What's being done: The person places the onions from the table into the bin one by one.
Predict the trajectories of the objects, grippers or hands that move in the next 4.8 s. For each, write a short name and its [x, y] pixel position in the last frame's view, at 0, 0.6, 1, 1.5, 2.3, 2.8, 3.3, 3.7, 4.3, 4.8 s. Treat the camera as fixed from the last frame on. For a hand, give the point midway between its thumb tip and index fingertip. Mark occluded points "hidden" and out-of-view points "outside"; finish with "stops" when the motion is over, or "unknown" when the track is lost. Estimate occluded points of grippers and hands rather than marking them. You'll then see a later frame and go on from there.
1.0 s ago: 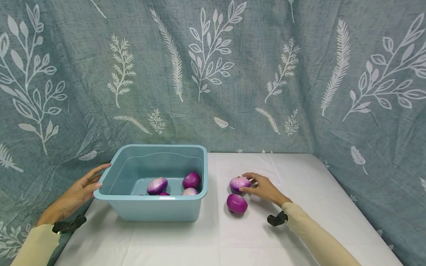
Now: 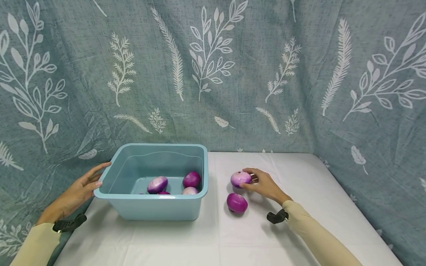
pale purple onion: [241, 180] [238, 172] [232, 167] [224, 163] [210, 160] [200, 163] [172, 186] stops
right hand: [246, 176] [243, 169] [237, 165] [230, 161] [216, 158] [208, 160] [217, 165] [234, 180] [242, 194] [242, 198]

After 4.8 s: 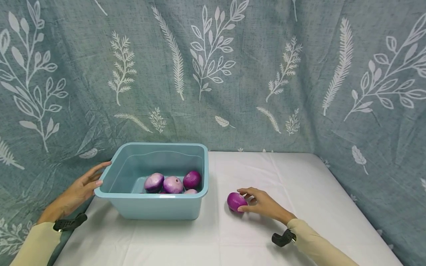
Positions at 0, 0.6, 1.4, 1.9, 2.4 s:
dark purple onion: [237, 202] [239, 202] [239, 189] [231, 177] [224, 168]
right hand: [242, 197] [242, 199] [243, 187] [235, 176] [229, 166]

